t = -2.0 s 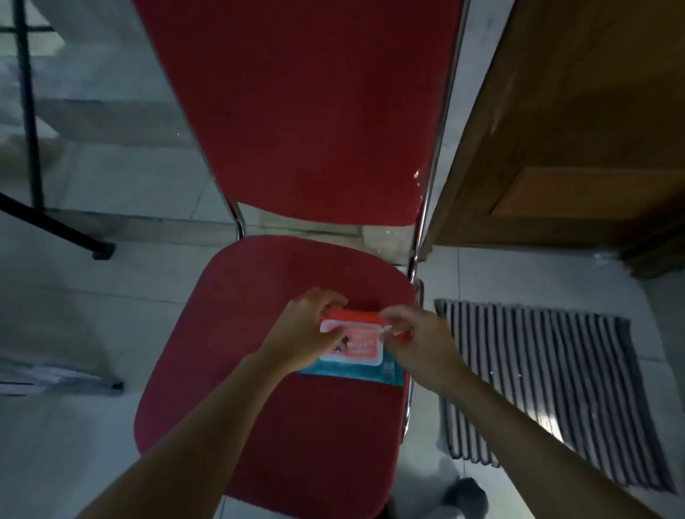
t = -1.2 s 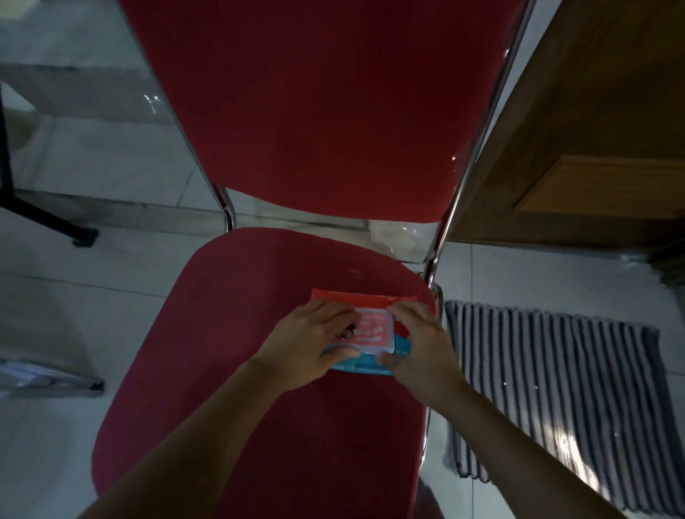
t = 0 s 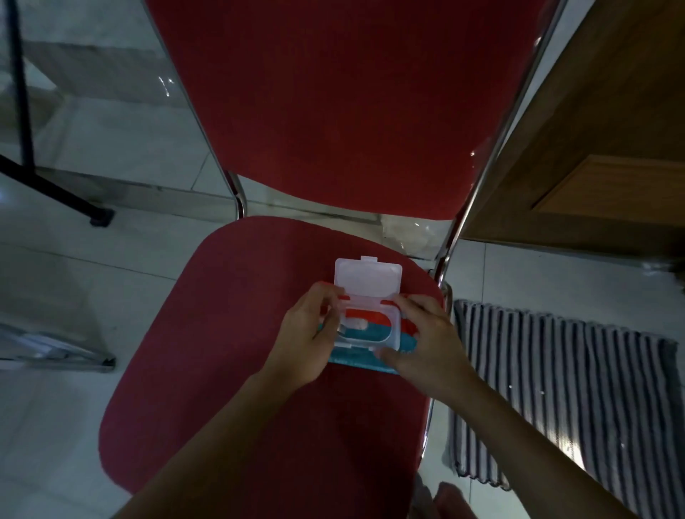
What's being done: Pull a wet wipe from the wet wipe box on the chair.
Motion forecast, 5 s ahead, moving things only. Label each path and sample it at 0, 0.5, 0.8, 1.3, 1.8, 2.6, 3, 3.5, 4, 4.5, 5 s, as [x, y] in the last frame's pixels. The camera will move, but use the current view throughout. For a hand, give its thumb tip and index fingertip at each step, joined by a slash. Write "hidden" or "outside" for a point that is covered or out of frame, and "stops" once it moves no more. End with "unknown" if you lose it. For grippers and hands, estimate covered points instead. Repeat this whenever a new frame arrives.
red and teal wet wipe pack: [368, 331] [362, 329] [354, 332] [364, 335] [367, 336] [366, 335] [362, 346] [366, 346] [359, 350] [359, 350] hidden
white wet wipe: hidden hidden hidden [358, 321] [360, 315] [419, 323] [417, 355] [410, 373] [442, 367] hidden hidden
left hand: [335, 304]/[342, 302] [325, 305]/[335, 308] [327, 310]/[335, 310] [330, 308]/[338, 306] [332, 308]/[338, 309] [370, 350]/[368, 325] [323, 320]/[328, 317] [360, 349]/[358, 318] [399, 334]/[407, 320] unknown
right hand: [373, 346]/[389, 288] [358, 323]/[362, 322] [357, 316]/[365, 311] [366, 308]/[365, 315] [373, 303]/[365, 300] [404, 304]/[400, 280] [409, 336]/[382, 327] [414, 352]/[381, 337] [455, 344]/[418, 321] unknown

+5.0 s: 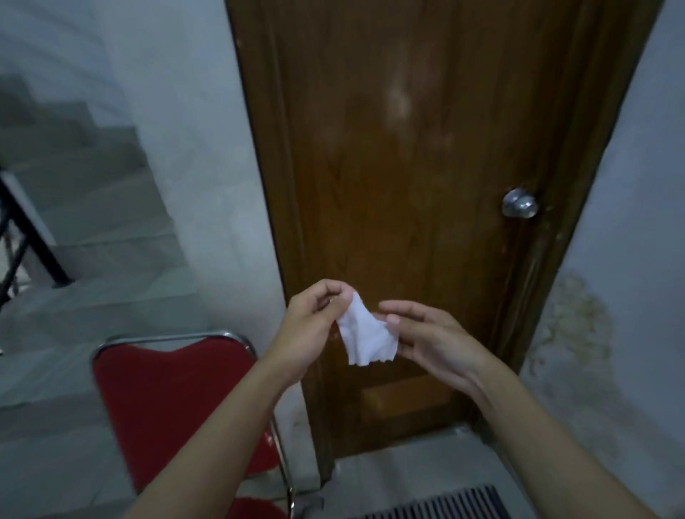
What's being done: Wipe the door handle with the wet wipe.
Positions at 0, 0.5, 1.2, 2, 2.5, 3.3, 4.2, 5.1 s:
white wet wipe: [366, 334] [537, 251] [541, 184] [520, 199] [519, 204] [527, 203] [526, 200] [531, 198]
left hand: [349, 292]/[360, 294] [533, 241]/[513, 229] [540, 186]/[534, 157] [526, 208]/[518, 180] [520, 212]/[521, 184] [519, 208]/[521, 185] stops
right hand: [385, 321]/[376, 305] [551, 241]/[549, 219] [546, 178]/[528, 180] [528, 212]/[520, 192] [529, 222]/[522, 202] [536, 217]/[532, 195] [527, 212]/[521, 197] [532, 217]/[530, 190]

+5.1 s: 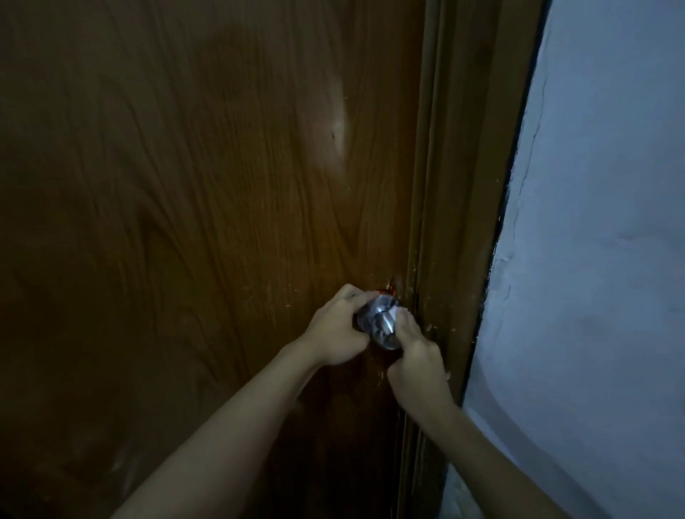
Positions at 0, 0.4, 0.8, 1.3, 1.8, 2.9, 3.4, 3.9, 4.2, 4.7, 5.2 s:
white wet wipe: [395, 315] [388, 320] [382, 320] [387, 322] [395, 353] [423, 347] [370, 418] [389, 402] [368, 389] [390, 338] [388, 336]
left hand: [369, 332]/[379, 288] [371, 333]/[380, 290] [371, 331]/[379, 289] [374, 332]/[382, 292] [375, 337]/[380, 289] [368, 336]/[379, 290] [368, 337]/[377, 290] [373, 382]/[377, 356] [366, 388]/[367, 369] [395, 344]/[378, 324] [387, 346]/[374, 327]
right hand: [396, 348]/[394, 300] [400, 347]/[391, 303] [401, 349]/[385, 307] [402, 355]/[392, 309] [401, 366]/[386, 347] [421, 370]/[425, 316] [378, 415]/[386, 362] [396, 409]/[381, 390] [405, 383]/[399, 364] [411, 346]/[391, 305] [415, 350]/[393, 309]

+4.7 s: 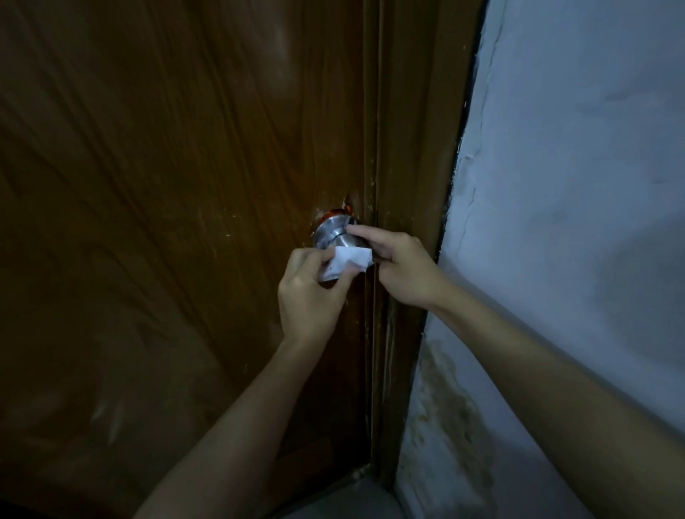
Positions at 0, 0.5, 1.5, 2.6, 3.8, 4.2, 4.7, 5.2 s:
white wet wipe: [348, 261] [346, 259] [325, 253] [352, 264] [334, 303] [355, 237] [335, 266] [316, 293]
left hand: [354, 267]/[334, 247] [345, 270]/[331, 251] [328, 254]/[340, 255] [337, 260]/[351, 250] [333, 298]/[326, 294] [347, 235]/[356, 214] unknown
right hand: [371, 267]/[347, 226] [375, 271]/[350, 230] [379, 274]/[350, 231] [377, 272]/[359, 214] [390, 259]/[370, 217] [403, 243]/[384, 211] [408, 250]/[390, 209] [385, 256]/[372, 219]

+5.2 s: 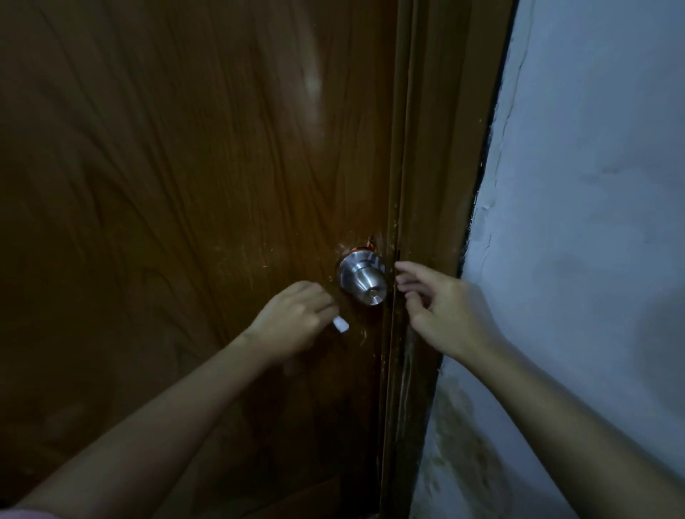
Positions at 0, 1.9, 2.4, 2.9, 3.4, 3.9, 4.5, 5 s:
white wet wipe: [339, 323] hidden hidden [353, 265] [345, 285] [343, 284] [388, 267] [375, 244]
right hand: [407, 291]/[395, 257] [368, 292]/[371, 264] [362, 283]/[371, 269] [360, 285]/[370, 274] [362, 287]/[371, 275] [379, 297]/[354, 291] [394, 270]/[370, 263] [372, 257]/[358, 258]

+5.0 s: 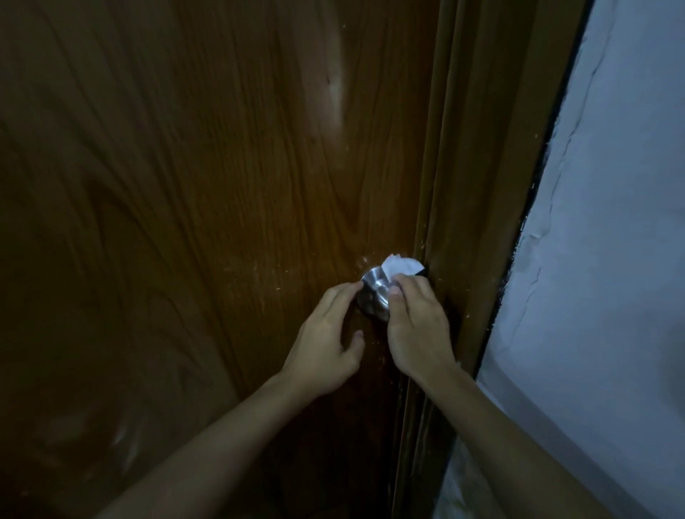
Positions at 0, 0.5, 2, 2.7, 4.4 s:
white wet wipe: [400, 268] [382, 277] [409, 277] [361, 302] [394, 264]
left hand: [364, 329]/[363, 277] [371, 328]/[367, 263] [358, 347]/[364, 281] [358, 387]/[377, 324] [359, 309]/[372, 297]
right hand: [397, 282]/[381, 282] [375, 303]/[371, 282] [373, 293]/[395, 267] [406, 290]/[370, 312] [409, 296]/[379, 313]

